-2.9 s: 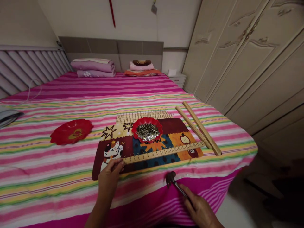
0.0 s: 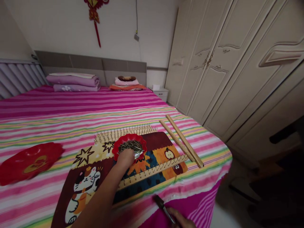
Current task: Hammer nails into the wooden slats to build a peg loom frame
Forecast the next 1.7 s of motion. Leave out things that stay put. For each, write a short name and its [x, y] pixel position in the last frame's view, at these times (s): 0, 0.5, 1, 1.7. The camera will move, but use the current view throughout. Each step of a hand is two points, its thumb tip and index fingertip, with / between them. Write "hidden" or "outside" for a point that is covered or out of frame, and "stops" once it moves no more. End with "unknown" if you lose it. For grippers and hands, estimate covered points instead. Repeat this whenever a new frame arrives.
small metal nail: hidden [130, 154] [95, 175] [90, 196]
left hand: [133, 156]/[134, 158] [130, 156]/[132, 159] [99, 177]/[97, 175] [90, 196]/[89, 196]

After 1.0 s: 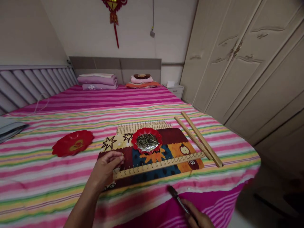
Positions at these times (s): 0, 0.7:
small metal nail: [122, 156] [117, 174]
left hand: [125, 158]/[123, 157] [117, 174]/[115, 174]

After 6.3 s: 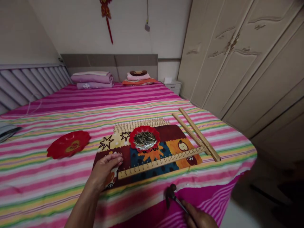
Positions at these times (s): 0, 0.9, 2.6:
claw hammer with black handle: [178, 201] [177, 203] [130, 187]
small metal nail: [121, 156] [120, 175] [120, 175]
left hand: [123, 158]/[121, 156] [120, 177]/[121, 177] [120, 179]/[122, 179]
right hand: [187, 214]/[177, 199] [182, 215]/[175, 202] [137, 198]/[127, 186]

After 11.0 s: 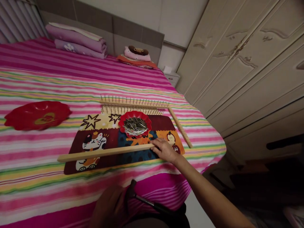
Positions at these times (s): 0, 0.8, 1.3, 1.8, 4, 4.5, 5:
claw hammer with black handle: [146, 202] [146, 202] [146, 202] [143, 199] hidden hidden [159, 190]
right hand: [151, 147]/[148, 143] [145, 154]/[141, 146] [144, 156]/[141, 149] [153, 209]/[151, 202] unknown

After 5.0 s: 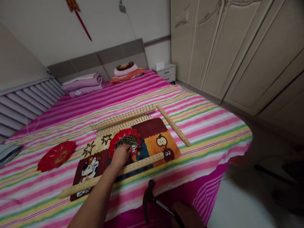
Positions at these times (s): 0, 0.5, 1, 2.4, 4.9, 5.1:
claw hammer with black handle: [162, 206] [162, 205] [162, 205] [197, 196] hidden hidden
small metal nail: [130, 148] [125, 146] [124, 148] [158, 153] hidden hidden
left hand: [131, 150]/[132, 152] [127, 145]/[126, 147] [127, 146]/[124, 147] [161, 152]/[157, 152] [132, 148]/[133, 148] [131, 146]/[131, 150]
right hand: [175, 218]/[170, 217] [175, 217]/[171, 217] [174, 219]/[170, 219] [200, 205]/[197, 212] unknown

